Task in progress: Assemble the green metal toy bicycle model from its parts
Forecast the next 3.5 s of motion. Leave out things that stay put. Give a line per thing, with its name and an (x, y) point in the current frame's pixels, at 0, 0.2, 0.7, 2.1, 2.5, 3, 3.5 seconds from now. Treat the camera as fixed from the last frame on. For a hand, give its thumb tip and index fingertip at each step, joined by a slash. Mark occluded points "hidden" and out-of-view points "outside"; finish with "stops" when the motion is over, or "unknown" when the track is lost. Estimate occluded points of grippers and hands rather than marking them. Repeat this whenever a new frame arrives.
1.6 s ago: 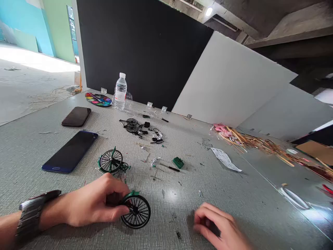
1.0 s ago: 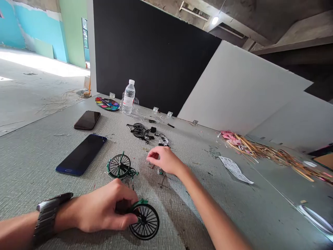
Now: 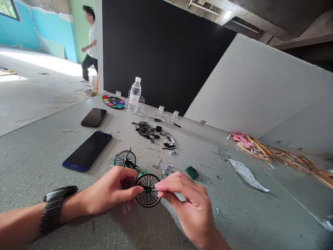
green toy bicycle frame with black wheel: (146, 189) (146, 189) (147, 197) (148, 200) stops
left hand: (147, 192)/(136, 197) (147, 190)/(137, 197) (147, 200)/(133, 206) (147, 206)/(134, 207) (146, 208)/(135, 209) stops
right hand: (160, 190)/(155, 190) (158, 190)/(153, 193) (170, 164)/(166, 163) (168, 183)/(162, 187) (166, 186)/(162, 188) (166, 188)/(166, 192) (168, 181)/(167, 187)

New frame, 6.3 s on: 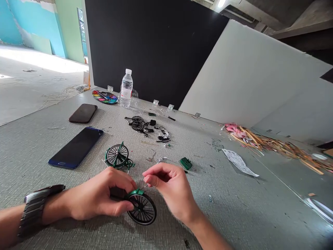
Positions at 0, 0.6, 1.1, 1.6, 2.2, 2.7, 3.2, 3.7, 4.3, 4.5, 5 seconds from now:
green toy bicycle frame with black wheel: (139, 206) (139, 206) (139, 205) (138, 188) (136, 185) (136, 182) (136, 179) (136, 176) (137, 174) stops
small silver axle pin: (145, 182) (145, 187) (152, 180) (160, 172) (139, 185) (137, 184) hidden hidden (139, 178) stops
left hand: (136, 208)/(118, 208) (136, 208)/(118, 206) (138, 207)/(132, 209) (137, 193)/(125, 198) (137, 187)/(124, 193) (136, 189)/(122, 192) (134, 182)/(117, 184) (134, 181)/(124, 185) (133, 183)/(120, 184) (131, 183)/(121, 184) (129, 180)/(125, 183)
right hand: (141, 177)/(142, 177) (140, 183)/(142, 183) (141, 192)/(144, 192) (156, 169)/(157, 171) (144, 183)/(139, 185) (149, 188)/(137, 186) (147, 196)/(134, 185) (145, 197)/(136, 184) (145, 196)/(137, 183) (144, 196)/(136, 184) (145, 197)/(134, 186)

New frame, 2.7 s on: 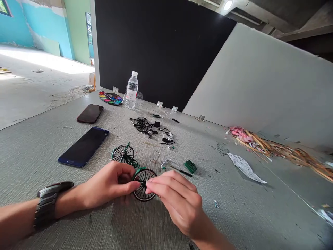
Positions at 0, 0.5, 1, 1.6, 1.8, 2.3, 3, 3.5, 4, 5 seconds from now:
green toy bicycle frame with black wheel: (143, 183) (142, 180) (143, 178) (143, 175) (144, 175) (143, 174) (143, 173) (143, 175) (143, 179) (145, 189)
left hand: (144, 190)/(129, 192) (141, 183)/(124, 185) (141, 182)/(131, 186) (140, 184)/(128, 184) (138, 184)/(128, 185) (137, 181)/(132, 183) (138, 181)/(139, 180) (138, 181)/(142, 179) (137, 181)/(144, 177) (134, 184)/(148, 182)
right hand: (157, 190)/(145, 187) (155, 198)/(142, 186) (154, 198)/(144, 185) (153, 198)/(145, 184) (153, 198)/(144, 186) (154, 199)/(142, 187) (154, 197)/(144, 185) (155, 195)/(143, 185) (154, 184)/(147, 192) (160, 186)/(153, 187)

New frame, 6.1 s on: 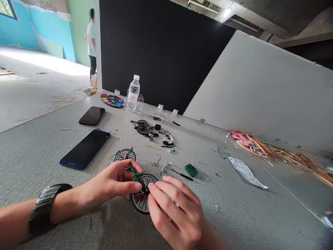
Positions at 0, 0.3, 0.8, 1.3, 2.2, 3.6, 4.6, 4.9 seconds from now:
green toy bicycle frame with black wheel: (142, 190) (138, 182) (140, 204) (142, 203) (142, 203) (140, 195) (139, 190) (139, 190)
thin silver kickstand rod: hidden hidden (166, 180) (166, 180) (166, 180) (147, 193) (145, 196) (143, 197)
left hand: (144, 185)/(141, 173) (143, 177)/(135, 168) (145, 202)/(142, 183) (149, 201)/(144, 184) (148, 203)/(143, 185) (146, 191)/(139, 181) (145, 183)/(137, 174) (143, 186)/(135, 174)
right hand: (156, 207)/(147, 201) (166, 179)/(155, 172) (172, 168)/(170, 170) (176, 176)/(174, 179) (167, 165)/(162, 163) (152, 188)/(150, 191) (151, 202)/(144, 204) (148, 208)/(142, 208)

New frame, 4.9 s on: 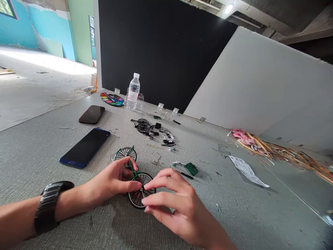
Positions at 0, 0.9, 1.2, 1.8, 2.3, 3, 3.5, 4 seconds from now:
left hand: (143, 184)/(135, 172) (146, 189)/(137, 175) (145, 189)/(136, 175) (145, 188)/(136, 174) (144, 183)/(135, 172) (144, 178)/(134, 170) stops
right hand: (149, 206)/(143, 206) (166, 161)/(164, 163) (166, 162)/(161, 165) (167, 163)/(162, 167) (149, 189)/(142, 190) (150, 187)/(142, 186) (149, 185)/(143, 186) (148, 181)/(146, 186)

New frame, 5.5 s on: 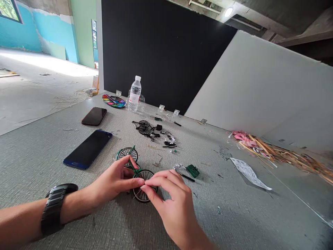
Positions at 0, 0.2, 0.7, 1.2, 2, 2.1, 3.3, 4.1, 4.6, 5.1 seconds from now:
right hand: (146, 184)/(146, 186) (146, 184)/(147, 187) (147, 184)/(146, 186) (148, 185)/(147, 187) (150, 184)/(147, 186) (150, 184)/(147, 185) (148, 184)/(148, 187) (151, 180)/(144, 182) (148, 183)/(145, 185) (150, 181)/(143, 180)

